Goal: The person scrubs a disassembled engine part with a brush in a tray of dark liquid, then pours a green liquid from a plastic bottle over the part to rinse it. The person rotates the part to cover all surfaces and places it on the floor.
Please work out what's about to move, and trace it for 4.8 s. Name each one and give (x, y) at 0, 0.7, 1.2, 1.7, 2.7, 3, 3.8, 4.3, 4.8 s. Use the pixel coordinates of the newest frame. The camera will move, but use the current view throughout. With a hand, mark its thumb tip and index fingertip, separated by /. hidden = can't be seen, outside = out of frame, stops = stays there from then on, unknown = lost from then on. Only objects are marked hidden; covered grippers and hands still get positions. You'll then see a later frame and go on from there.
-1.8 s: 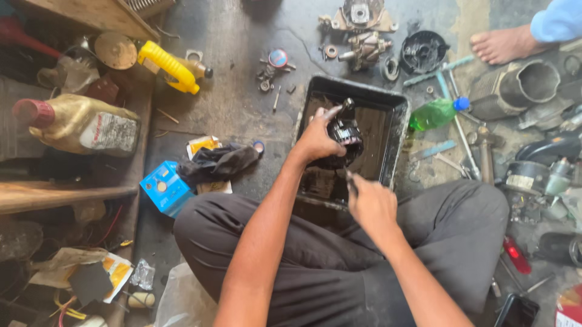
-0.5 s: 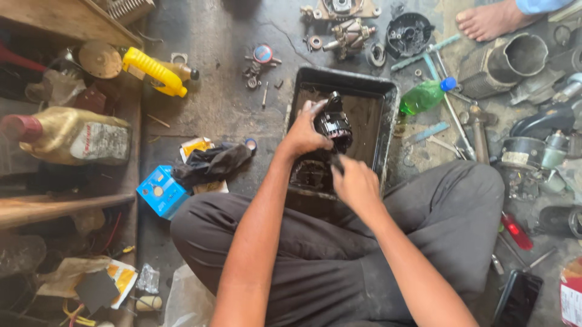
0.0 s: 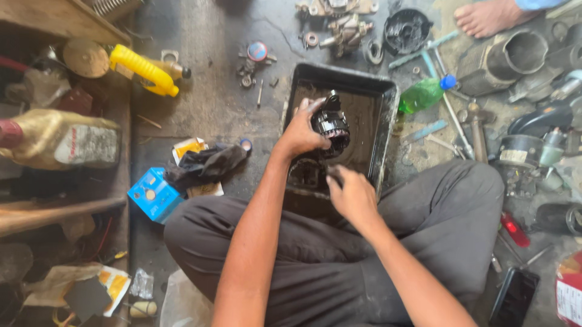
round black and silver alternator housing: (330, 127) (335, 128) (333, 126) (340, 119) (337, 122) (338, 125) (337, 136) (330, 118) (331, 116)
small toothbrush-style brush: (335, 174) (356, 160) (352, 170) (342, 151) (341, 155) (341, 164) (374, 178) (329, 170) (340, 155)
left hand: (327, 144)/(324, 99) (335, 138)/(327, 81) (334, 139)/(325, 102) (331, 140)/(334, 97) (327, 143)/(332, 100) (329, 141)/(335, 99) (330, 146)/(346, 102) (336, 131)/(333, 100) (329, 137)/(333, 100)
right hand: (327, 173)/(330, 163) (355, 163)/(362, 162) (353, 171)/(358, 170) (346, 158)/(344, 150) (343, 157)/(344, 152) (335, 165)/(337, 158) (373, 187)/(375, 179) (335, 174)/(332, 164) (344, 164)/(342, 155)

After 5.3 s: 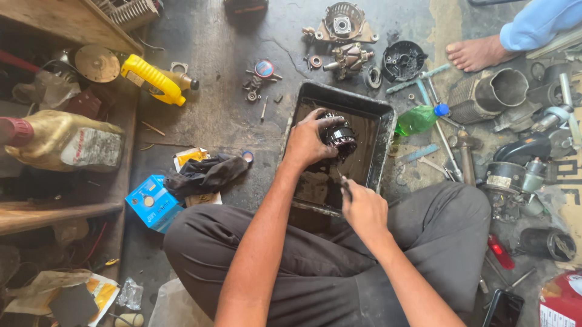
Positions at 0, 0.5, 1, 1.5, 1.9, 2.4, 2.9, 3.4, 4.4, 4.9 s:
round black and silver alternator housing: (338, 136) (340, 136) (334, 130) (338, 138) (341, 135) (344, 141) (347, 145) (344, 129) (339, 126) (338, 129)
small toothbrush-style brush: (346, 186) (340, 172) (353, 179) (365, 184) (351, 173) (354, 184) (383, 185) (341, 175) (345, 152) (345, 165)
left hand: (333, 153)/(340, 118) (333, 156)/(341, 121) (333, 129)/(319, 102) (345, 150)/(327, 100) (342, 156)/(340, 117) (345, 159)/(346, 123) (349, 162)/(341, 120) (344, 153)/(336, 100) (338, 145)/(337, 106) (340, 144)/(336, 103)
right hand: (343, 184)/(342, 174) (339, 179)/(341, 172) (356, 186)/(356, 177) (367, 193)/(367, 185) (346, 177)/(349, 170) (347, 184)/(347, 175) (380, 192)/(381, 181) (341, 181)/(343, 179) (350, 169)/(349, 156) (348, 180)/(346, 157)

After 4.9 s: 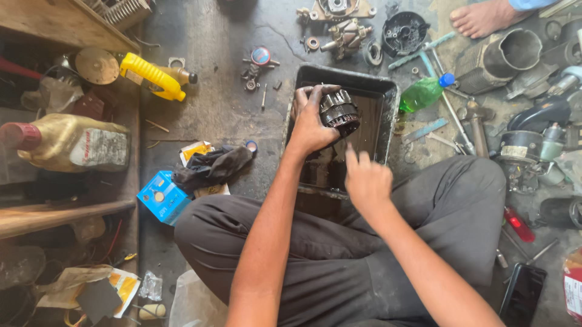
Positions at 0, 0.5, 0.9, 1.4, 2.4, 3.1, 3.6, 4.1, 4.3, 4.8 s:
small toothbrush-style brush: (349, 149) (364, 172) (344, 168) (350, 162) (341, 150) (354, 170) (340, 159) (335, 153) (340, 163) (336, 169)
right hand: (354, 164)/(349, 141) (364, 178)/(364, 170) (349, 176)/(349, 169) (348, 163)/(348, 148) (338, 152)/(341, 144) (350, 177)/(349, 167) (336, 157)/(337, 153) (335, 152)/(336, 151) (340, 168)/(340, 158) (338, 167)/(338, 160)

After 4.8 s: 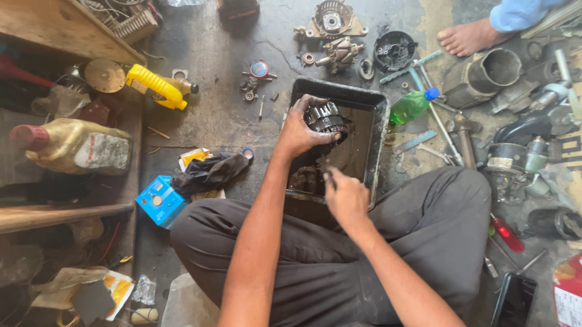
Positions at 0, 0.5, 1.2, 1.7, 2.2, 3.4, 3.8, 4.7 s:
round black and silver alternator housing: (325, 120) (330, 128) (330, 129) (329, 131) (334, 130) (335, 123) (337, 122) (323, 130)
small toothbrush-style brush: (329, 176) (346, 163) (334, 156) (334, 161) (334, 165) (335, 152) (333, 162) (364, 200)
left hand: (339, 137)/(324, 104) (336, 146)/(320, 107) (333, 143)/(327, 109) (328, 146)/(328, 111) (332, 147)/(331, 110) (337, 141)/(330, 100) (337, 139)/(331, 98) (321, 149)/(338, 115)
right hand: (331, 174)/(331, 167) (347, 170)/(348, 164) (336, 168)/(335, 159) (340, 169)/(338, 167) (336, 164)/(338, 163) (338, 162)/(336, 153) (333, 163)/(333, 157) (374, 193)/(382, 182)

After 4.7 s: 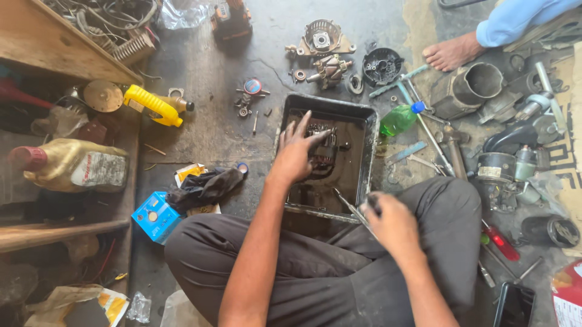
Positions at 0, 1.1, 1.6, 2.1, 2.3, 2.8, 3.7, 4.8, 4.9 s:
small toothbrush-style brush: (357, 214) (343, 233) stops
green plastic bottle with blue cap: (400, 119) (422, 171) (371, 208) (361, 211) (368, 203) (395, 170) (360, 196) (299, 146) (309, 135)
left hand: (314, 165)/(329, 132) (299, 164)/(315, 162) (301, 147)/(330, 139) (325, 149)/(338, 144) (333, 145)/(340, 166) (345, 154)/(362, 169) (370, 185)/(370, 163) (311, 134)/(303, 122) (320, 124)/(311, 113)
right hand: (367, 207)/(375, 196) (424, 177)/(412, 159) (380, 209)/(392, 187) (369, 209)/(374, 192) (379, 206)/(388, 187) (427, 163)/(414, 164) (375, 184)/(363, 196) unknown

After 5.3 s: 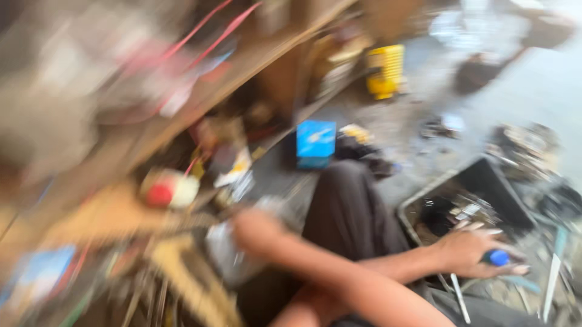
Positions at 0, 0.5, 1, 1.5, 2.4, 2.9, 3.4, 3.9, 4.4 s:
green plastic bottle with blue cap: (486, 258) (487, 295) (472, 269) (475, 271) (452, 272) (431, 264) stops
screwdriver with cream handle: (216, 200) (222, 204) (333, 260) outside outside outside outside outside outside
left hand: (507, 275)/(514, 261) (502, 314)/(519, 297) (499, 291)/(503, 276) (508, 297)/(510, 287) (476, 303)/(476, 291) (458, 307)/(453, 298) (451, 300)/(455, 294) stops
right hand: (237, 237)/(232, 226) (227, 218)/(226, 216) (321, 267)/(329, 249) outside outside/(498, 325) outside/(469, 311) outside/(458, 311) outside/(466, 311) (465, 323)/(453, 309)

